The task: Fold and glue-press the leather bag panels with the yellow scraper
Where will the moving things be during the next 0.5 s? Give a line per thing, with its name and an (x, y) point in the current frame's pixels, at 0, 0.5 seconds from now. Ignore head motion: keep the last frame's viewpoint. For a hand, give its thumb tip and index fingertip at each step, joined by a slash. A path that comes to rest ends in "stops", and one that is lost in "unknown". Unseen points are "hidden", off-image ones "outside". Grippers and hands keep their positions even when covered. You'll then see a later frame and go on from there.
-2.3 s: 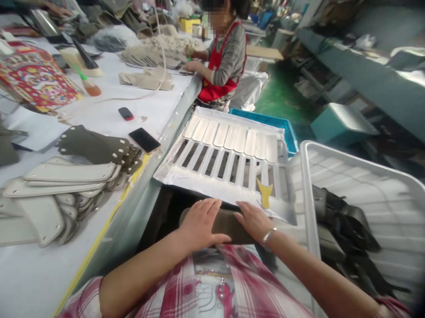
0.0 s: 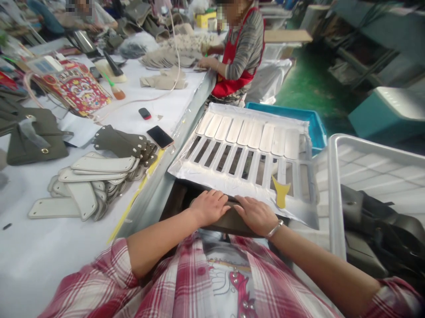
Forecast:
left hand: (228, 207)/(224, 200) (230, 204)/(230, 189)
right hand: (234, 206)/(234, 197) (227, 228)/(233, 200)

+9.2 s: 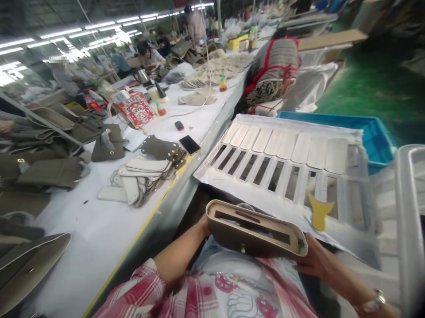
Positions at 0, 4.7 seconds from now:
olive leather bag shell with handle: (254, 237) (247, 245)
left hand: (221, 207)/(224, 207) (259, 204)/(249, 177)

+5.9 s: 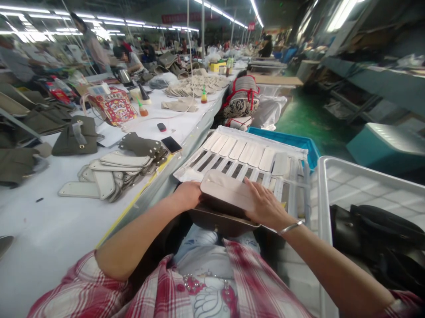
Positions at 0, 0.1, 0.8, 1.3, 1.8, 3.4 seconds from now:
olive leather bag shell with handle: (222, 221) (221, 219) (209, 221) (209, 219) (216, 218) (218, 221)
bag lining insert with cream base: (230, 193) (229, 196) (214, 206) (212, 206) (224, 209) (222, 210)
left hand: (202, 197)/(201, 196) (198, 195)/(197, 196) (189, 202)/(189, 196) (187, 200)/(190, 187) (220, 209)/(219, 208) (220, 222)/(235, 213)
right hand: (248, 207)/(245, 178) (246, 209)/(243, 182) (228, 217)/(223, 195) (226, 220)/(221, 196) (242, 200)/(239, 190) (257, 229)/(257, 226)

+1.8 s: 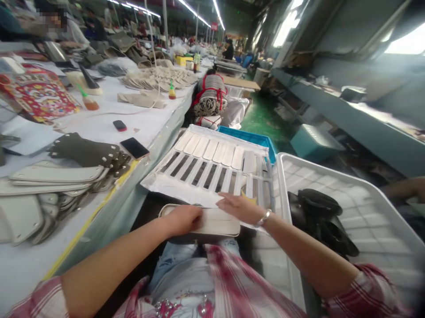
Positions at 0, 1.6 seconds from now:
left hand: (201, 222)/(199, 222) (202, 238)/(217, 224)
right hand: (223, 210)/(219, 198) (240, 238)/(239, 235)

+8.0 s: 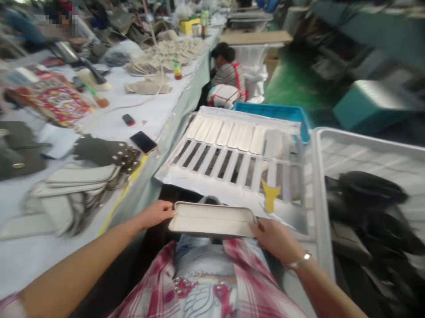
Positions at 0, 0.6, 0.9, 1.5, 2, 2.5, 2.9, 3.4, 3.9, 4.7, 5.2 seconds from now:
olive leather bag shell with handle: (211, 234) (208, 235) (210, 234) (208, 231) (214, 237) (213, 229) (219, 237) (218, 239) (213, 234) (210, 231) (210, 237)
bag lining insert with cream base: (212, 219) (210, 219) (211, 219) (210, 216) (216, 221) (213, 219) (219, 227) (219, 226) (213, 223) (211, 219) (211, 224)
left hand: (180, 213)/(167, 217) (237, 248)/(242, 228) (240, 251)/(242, 229) (242, 256)/(244, 228) (177, 212)/(171, 213) (199, 204)/(203, 187) (235, 215)/(244, 215) (229, 219)/(240, 212) (200, 214)/(217, 209) (175, 213)/(188, 206) (237, 248)/(237, 239)

